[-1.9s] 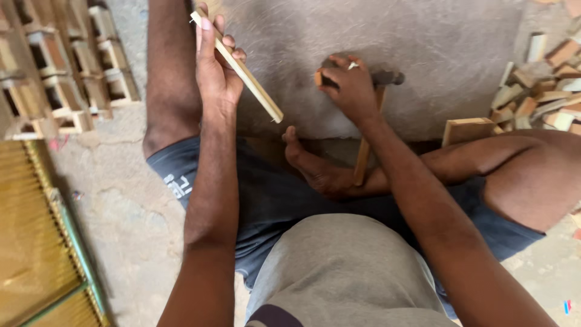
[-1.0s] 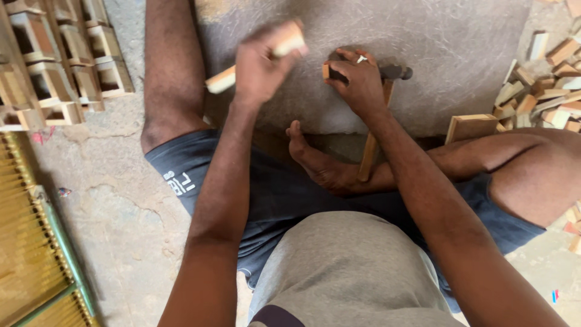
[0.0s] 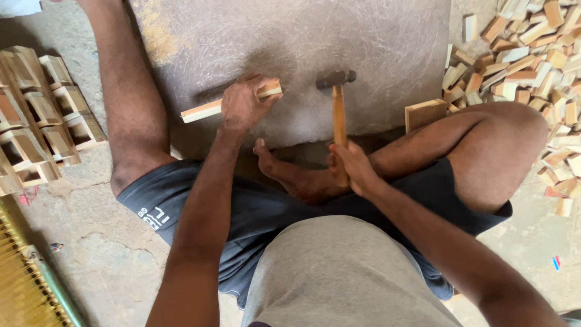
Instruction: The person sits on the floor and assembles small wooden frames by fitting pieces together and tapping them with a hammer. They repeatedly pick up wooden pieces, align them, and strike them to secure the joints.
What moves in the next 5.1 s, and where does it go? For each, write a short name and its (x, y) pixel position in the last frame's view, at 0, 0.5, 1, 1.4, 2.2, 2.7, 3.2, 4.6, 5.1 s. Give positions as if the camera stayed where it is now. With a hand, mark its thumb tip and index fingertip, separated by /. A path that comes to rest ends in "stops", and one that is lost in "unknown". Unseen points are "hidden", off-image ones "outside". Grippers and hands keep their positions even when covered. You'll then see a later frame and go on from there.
hammer with wooden handle: (339, 118) (415, 153) (345, 136) (345, 146) stops
long pale wooden strip: (231, 103) (230, 103) (230, 84) (256, 96) (264, 87) (195, 103) (177, 105) (184, 89) (233, 89)
small orange-brown wooden block: (273, 94) (274, 94) (199, 33) (213, 87) (218, 80) (239, 128) (234, 135) (216, 129) hidden
small pale wooden block: hidden hidden hidden hidden hidden (377, 69) (306, 61) (286, 86) (289, 77)
left hand: (279, 97)/(273, 80) (279, 98)/(273, 83) (187, 59)/(191, 55) (220, 95)/(208, 100) (301, 92)/(304, 70) (136, 57)/(145, 41) (120, 65)/(136, 52) (177, 59)/(166, 32) (282, 89)/(268, 82)
right hand: (327, 142)/(330, 145) (350, 153)/(359, 139) (357, 167)/(364, 154) outside (500, 10)/(511, 3) (383, 59)/(370, 53) (317, 64)/(303, 51) (285, 96)/(281, 76) (290, 87)/(286, 71)

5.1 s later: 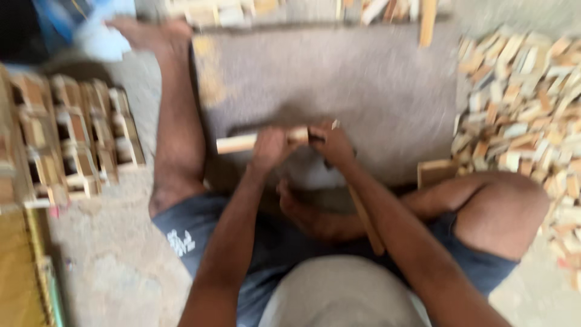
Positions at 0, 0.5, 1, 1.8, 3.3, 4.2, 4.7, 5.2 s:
left hand: (304, 146)/(293, 138) (304, 142)/(303, 127) (307, 142)/(304, 130) (310, 139)/(306, 129) (309, 136)/(307, 122) stops
right hand: (311, 145)/(310, 131) (309, 143)/(311, 133) (308, 148)/(312, 139) (310, 142)/(310, 136) (307, 155)/(308, 146) (302, 158)/(305, 141) (307, 152)/(307, 141) (308, 154)/(308, 140)

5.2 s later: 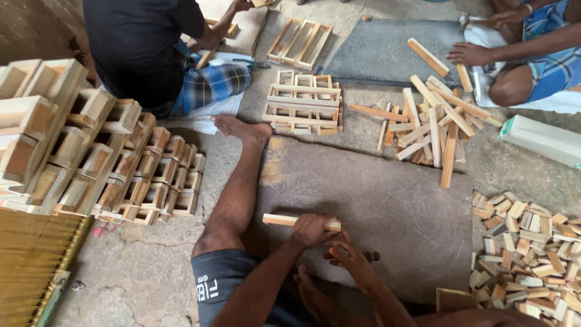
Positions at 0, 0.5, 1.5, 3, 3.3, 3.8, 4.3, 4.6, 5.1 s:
hammer with wooden handle: (373, 259) (368, 280) (360, 272) stops
long pale wooden strip: (301, 223) (295, 217) (313, 204) (312, 228) (301, 217) stops
small orange-brown wooden block: hidden hidden (342, 203) (344, 226) (335, 213) stops
small pale wooden block: (336, 229) (333, 226) (290, 199) (273, 230) (268, 216) stops
long orange-brown wooden strip: (449, 155) (449, 155) (449, 155) (403, 219) (318, 241) (309, 228) (311, 219) (319, 215) (353, 236)
left hand: (335, 233)/(332, 222) (327, 232)/(328, 220) (294, 212)/(291, 199) (314, 232)/(317, 214) (330, 236)/(332, 226) (321, 225)/(330, 224) (321, 222)/(331, 223) (324, 223)/(326, 214) (360, 252)/(364, 237)
right hand: (333, 248)/(333, 238) (359, 286)/(365, 293) (375, 277)/(384, 266) (402, 260)/(398, 248) (334, 275)/(339, 259) (326, 278)/(331, 263) (324, 276)/(333, 257) (337, 259)/(330, 264) (382, 268)/(388, 255)

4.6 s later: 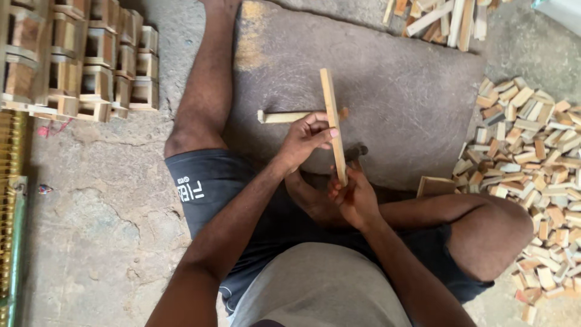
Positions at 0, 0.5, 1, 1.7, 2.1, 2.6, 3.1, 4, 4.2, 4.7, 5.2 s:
hammer with wooden handle: (358, 160) (358, 160) (358, 160) (388, 173) (383, 141) (404, 165) (425, 167) (463, 204) (385, 140) (373, 179) (373, 179)
long pale wooden strip: (300, 116) (300, 116) (301, 119) (300, 120) (297, 121) (310, 112) (309, 121) (309, 125) (301, 123) (313, 130) (326, 155)
small orange-brown wooden block: (344, 113) (344, 113) hidden hidden hidden hidden hidden hidden hidden hidden (353, 212)
small pale wooden block: (261, 116) (261, 116) (264, 117) (265, 116) (263, 119) (350, 124) hidden hidden hidden hidden (284, 135)
long orange-brown wooden strip: (333, 125) (388, 155) (332, 111) (336, 115) (322, 116) (326, 105) (339, 129) (344, 134) (330, 133) (321, 151) (313, 199)
left hand: (334, 131)/(335, 118) (376, 167)/(380, 147) (342, 124)/(341, 108) (342, 125)/(345, 108) (339, 126)/(342, 80) (273, 87)/(271, 73) (348, 128)/(350, 112) (346, 135)/(345, 119) (341, 129)/(344, 111) (351, 134)/(360, 121) (279, 139)/(276, 135)
right hand: (344, 169)/(335, 173) (397, 182)/(408, 170) (369, 189)/(370, 173) (364, 192)/(369, 182) (371, 159)/(380, 148) (382, 180)/(386, 187) (397, 177)/(398, 177) (416, 185)/(427, 172) (385, 167)/(390, 161) (371, 183)/(386, 167) (361, 170)/(353, 164)

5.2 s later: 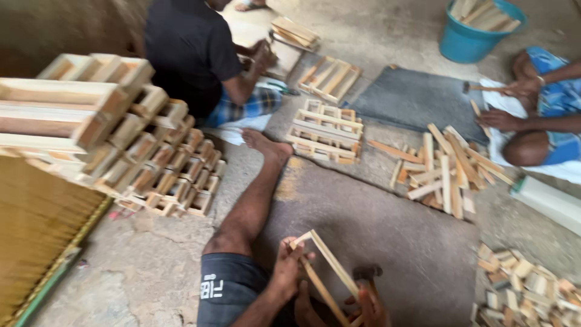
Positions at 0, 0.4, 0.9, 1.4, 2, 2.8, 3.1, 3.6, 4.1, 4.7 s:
long pale wooden strip: (334, 263) (375, 190) hidden hidden hidden hidden hidden hidden hidden hidden
long orange-brown wooden strip: (321, 289) (374, 221) hidden hidden hidden hidden hidden hidden hidden hidden
long beige wooden strip: hidden hidden hidden hidden hidden (424, 177) (405, 190) (308, 206) (268, 196) (268, 205)
small cream wooden block: hidden hidden hidden hidden hidden (458, 258) (451, 255) (406, 258) (348, 238) (354, 231)
left hand: (297, 242)/(295, 239) (276, 224)/(279, 222) (277, 217)/(271, 230) (281, 224)/(277, 226) (296, 222)/(293, 223) (411, 180)/(410, 172) (382, 205)/(382, 200) (313, 213)/(319, 214) (268, 190)/(278, 191) (266, 189)/(272, 186)
right hand: (365, 286)/(358, 282) (420, 192)/(404, 201) (293, 255)/(286, 251) (488, 266)/(486, 260) (497, 264)/(495, 260) (457, 260)/(458, 248) (450, 257)/(452, 244) (407, 267)/(409, 257) (354, 241)/(347, 237) (359, 232)/(349, 221)

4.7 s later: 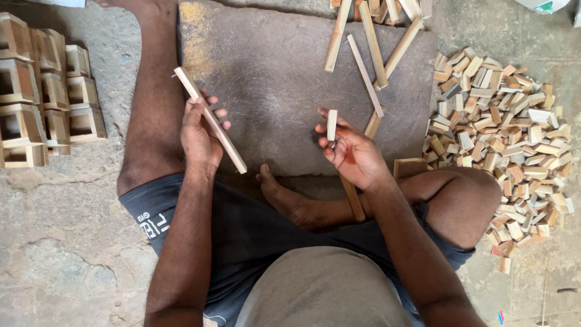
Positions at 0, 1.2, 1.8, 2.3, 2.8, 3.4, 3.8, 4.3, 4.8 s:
hammer with wooden handle: (350, 191) (350, 191) (350, 191) (443, 209) (333, 180) (332, 197) stops
long beige wooden strip: (211, 120) (244, 129) (249, 129) (239, 131) (243, 117) (256, 122) (263, 130) (228, 123) (246, 127)
small cream wooden block: (332, 125) (288, 128) (289, 130) (283, 132) (228, 65) (217, 108) (225, 115) hidden hidden
small light wooden block: hidden hidden hidden hidden hidden hidden (440, 126) (291, 128) (292, 130)
left hand: (198, 99)/(204, 89) (287, 133)/(287, 114) (290, 133)/(291, 116) (283, 136)/(283, 121) (222, 84)/(217, 80) (217, 110)/(207, 106) (288, 134)/(293, 118) (278, 122)/(278, 99) (289, 138)/(290, 121)
right hand: (340, 126)/(323, 112) (288, 133)/(288, 122) (322, 158)/(337, 138) (350, 192)/(359, 174) (335, 206)/(340, 198) (462, 142)/(477, 140) (441, 134)/(447, 126) (288, 135)/(289, 120) (289, 140)/(290, 127)

